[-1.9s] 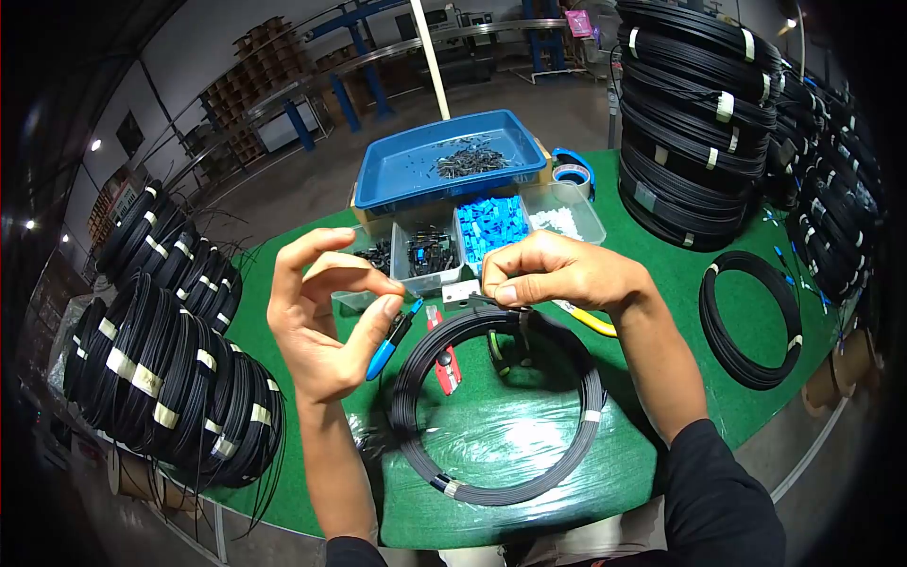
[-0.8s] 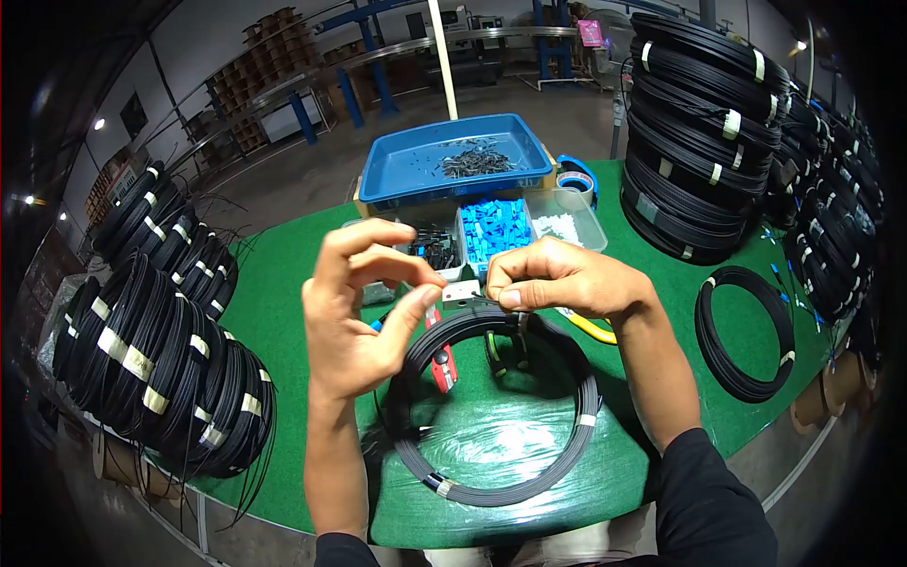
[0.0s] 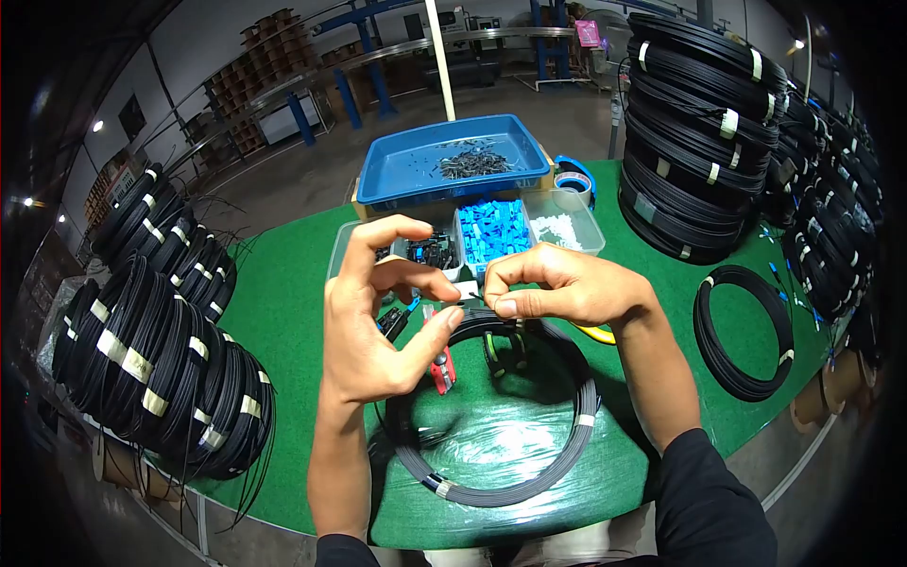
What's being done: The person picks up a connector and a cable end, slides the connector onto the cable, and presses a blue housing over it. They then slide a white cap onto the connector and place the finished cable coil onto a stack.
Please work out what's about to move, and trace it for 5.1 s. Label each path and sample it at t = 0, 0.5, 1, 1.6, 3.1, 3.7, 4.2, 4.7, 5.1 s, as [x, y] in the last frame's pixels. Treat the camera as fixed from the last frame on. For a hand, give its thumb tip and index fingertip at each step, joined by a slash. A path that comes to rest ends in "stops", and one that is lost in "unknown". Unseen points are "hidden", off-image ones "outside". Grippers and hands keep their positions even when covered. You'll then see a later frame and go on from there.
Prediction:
black coiled cable's end: [476, 298] [489, 230] [494, 250] [508, 278] [512, 293] [512, 293] [511, 293] [513, 291] [515, 261]
left hand: [451, 308]/[419, 229] [426, 272]/[389, 214] [486, 292]/[491, 285] [465, 312]/[474, 302] [463, 319]/[471, 312] [465, 320]/[471, 311] [465, 319]/[470, 313] [470, 320]/[473, 314] [502, 301]/[497, 296]
right hand: [494, 315]/[512, 321] [494, 241]/[496, 244] [493, 246]/[499, 229] [569, 256]/[556, 225] [580, 258]/[585, 250] [585, 253]/[590, 244] [577, 251]/[580, 246] [566, 258]/[568, 252] [542, 195]/[532, 193]

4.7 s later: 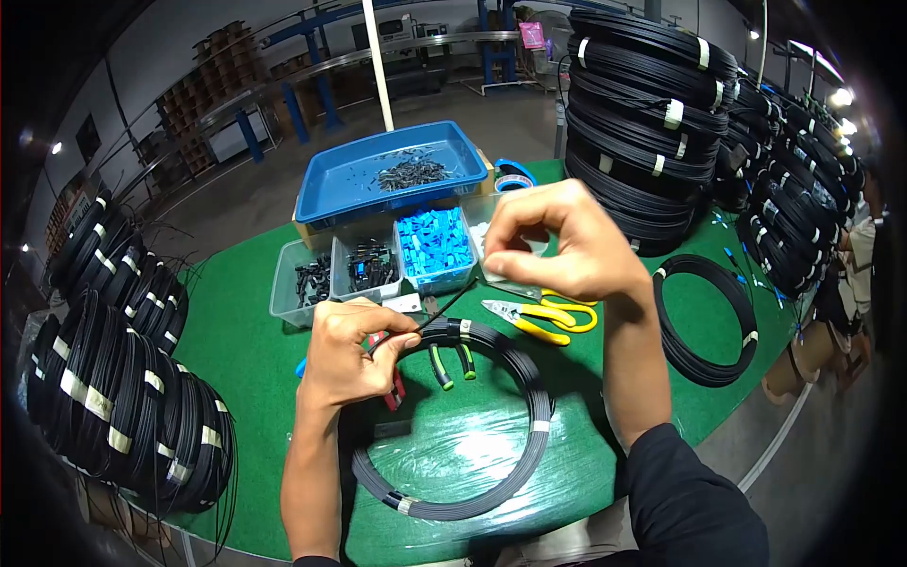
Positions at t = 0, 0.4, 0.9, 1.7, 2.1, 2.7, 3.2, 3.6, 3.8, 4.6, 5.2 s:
black coiled cable's end: [448, 303] [446, 274] [443, 270] [446, 271] [436, 268] [397, 291] [389, 317] [391, 304] [381, 305] [374, 306] [346, 279]
left hand: [406, 336]/[408, 331] [436, 315]/[430, 310] [431, 315]/[428, 314] [438, 315]/[431, 317] [439, 311]/[432, 305] [314, 310]/[314, 271] [362, 331]/[321, 256] [323, 319]/[278, 243] [358, 314]/[317, 251] [348, 313]/[313, 260] [319, 276]/[262, 236]
right hand: [495, 267]/[497, 260] [463, 205]/[455, 203] [458, 214]/[453, 202] [478, 211]/[473, 193] [480, 201]/[476, 191] [412, 307]/[411, 304] [413, 329]/[412, 317] [420, 321]/[414, 303] [423, 316]/[408, 302] [429, 316]/[407, 304] [404, 289]/[397, 255]

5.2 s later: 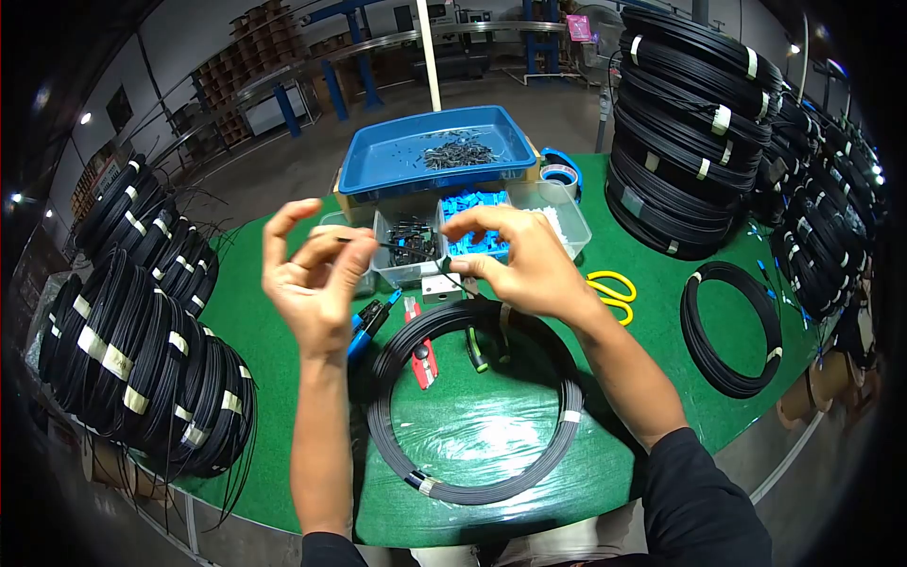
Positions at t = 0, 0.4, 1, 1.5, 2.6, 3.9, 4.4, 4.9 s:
black coiled cable's end: [397, 249] [339, 233] [416, 224] [428, 230] [415, 255] [411, 263] [410, 261] [428, 242]
left hand: [371, 243]/[313, 199] [300, 226]/[270, 212] [396, 246]/[361, 223] [354, 262]/[294, 206] [396, 276]/[332, 209] [390, 273]/[334, 198] [387, 266]/[332, 201] [359, 275]/[271, 216]
right hand: [455, 265]/[450, 230] [475, 296]/[474, 293] [447, 209]/[441, 201] [460, 230]/[460, 218] [450, 250]/[448, 240] [440, 265]/[432, 255] [439, 264]/[434, 254] [448, 246]/[450, 250]

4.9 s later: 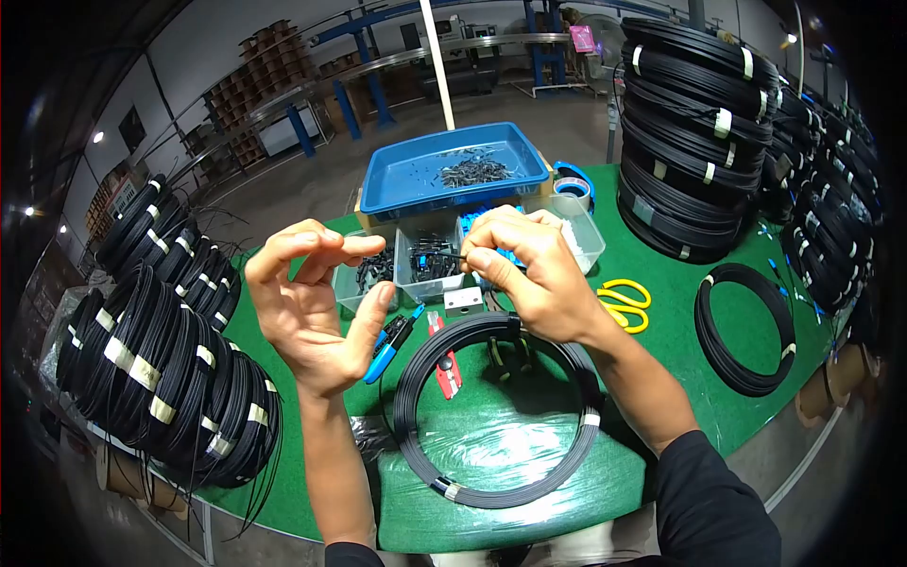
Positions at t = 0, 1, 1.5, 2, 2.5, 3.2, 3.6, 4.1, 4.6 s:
black coiled cable's end: [452, 257] [461, 298] [461, 301] [451, 273] [439, 282] [437, 282] [440, 283] [480, 280] [481, 308]
left hand: [390, 288]/[310, 235] [437, 307]/[388, 252] [436, 306]/[347, 251] [389, 281]/[374, 235] [419, 297]/[416, 279] [407, 287]/[367, 212] [414, 293]/[377, 219] [423, 306]/[379, 247] [443, 313]/[435, 283]
right hand: [471, 260]/[472, 264] [478, 294]/[477, 314] [476, 297]/[476, 319] [472, 274]/[477, 269] [464, 282]/[466, 279] [464, 286]/[468, 280] [466, 287]/[469, 280] [502, 279]/[504, 293] [504, 305]/[500, 320]

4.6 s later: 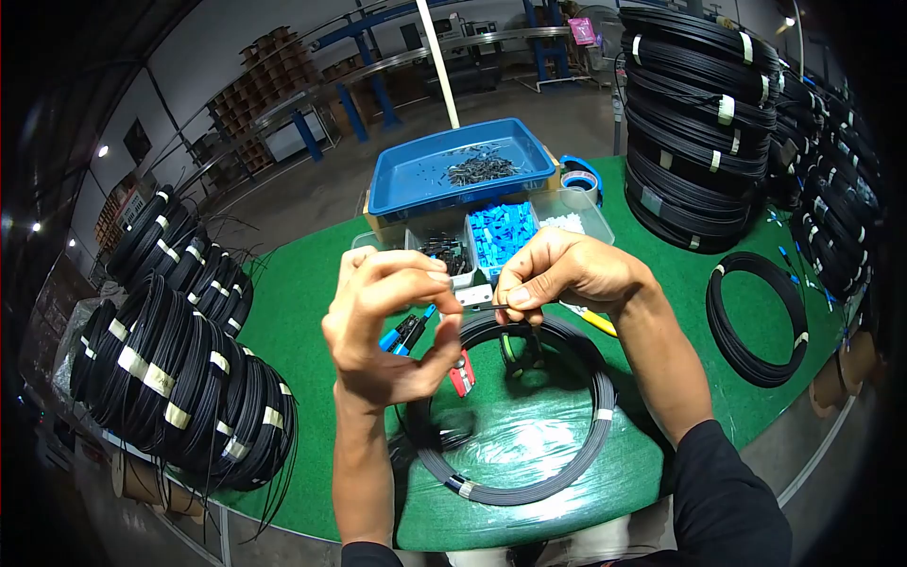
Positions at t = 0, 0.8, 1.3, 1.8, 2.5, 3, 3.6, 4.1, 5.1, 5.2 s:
black coiled cable's end: [489, 305] [492, 303] [498, 258] [480, 205] [475, 206] [475, 209] [474, 213] [486, 196] [488, 270] [491, 268]
small black connector: hidden hidden hidden hidden hidden hidden hidden [433, 241] [472, 279] [475, 278]
left hand: [451, 312]/[440, 282] [451, 312]/[424, 261] [374, 283]/[327, 241] [415, 252]/[425, 245] [428, 258]/[445, 251] [433, 265]/[449, 255] [436, 269]/[449, 265] [435, 251]/[432, 243] [469, 293]/[454, 285] [470, 292]/[456, 286]
right hand: [511, 301]/[508, 317] [512, 299]/[516, 313] [513, 262]/[515, 268] [493, 208]/[498, 204] [487, 201]/[488, 199] [488, 202]/[489, 198] [488, 206]/[490, 202] [495, 193]/[503, 197] [502, 268]/[492, 259] [501, 268]/[493, 258]

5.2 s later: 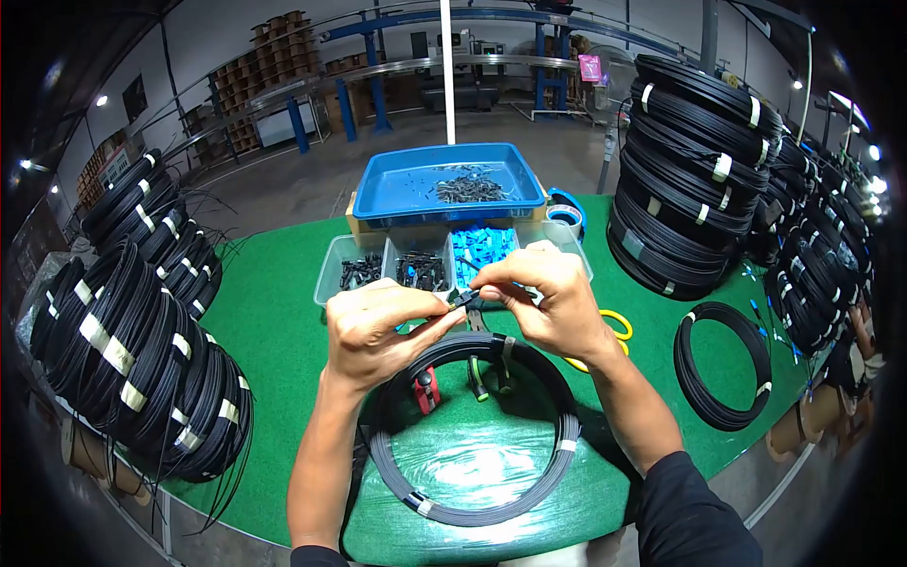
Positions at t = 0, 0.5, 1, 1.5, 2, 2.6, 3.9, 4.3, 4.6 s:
black coiled cable's end: [479, 292] [480, 290] [474, 295] [501, 260] [499, 244] [502, 260] [461, 290] stops
small black connector: [462, 299] [460, 295] [455, 299] [437, 297] [435, 311] [433, 315] [401, 293] [407, 299] [406, 300]
left hand: [455, 313]/[443, 306] [458, 309]/[445, 292] [453, 314]/[437, 300] [436, 314]/[443, 280] [427, 325]/[463, 290] [429, 328]/[450, 297] [408, 307]/[358, 241] [410, 314]/[367, 236] [414, 317]/[373, 242]
right hand: [489, 293]/[483, 282] [487, 290]/[485, 282] [479, 299]/[478, 290] [503, 267]/[503, 248] [509, 265]/[494, 263] [513, 272]/[500, 267] [501, 298]/[493, 291] [495, 302]/[489, 292] [493, 299]/[486, 296]

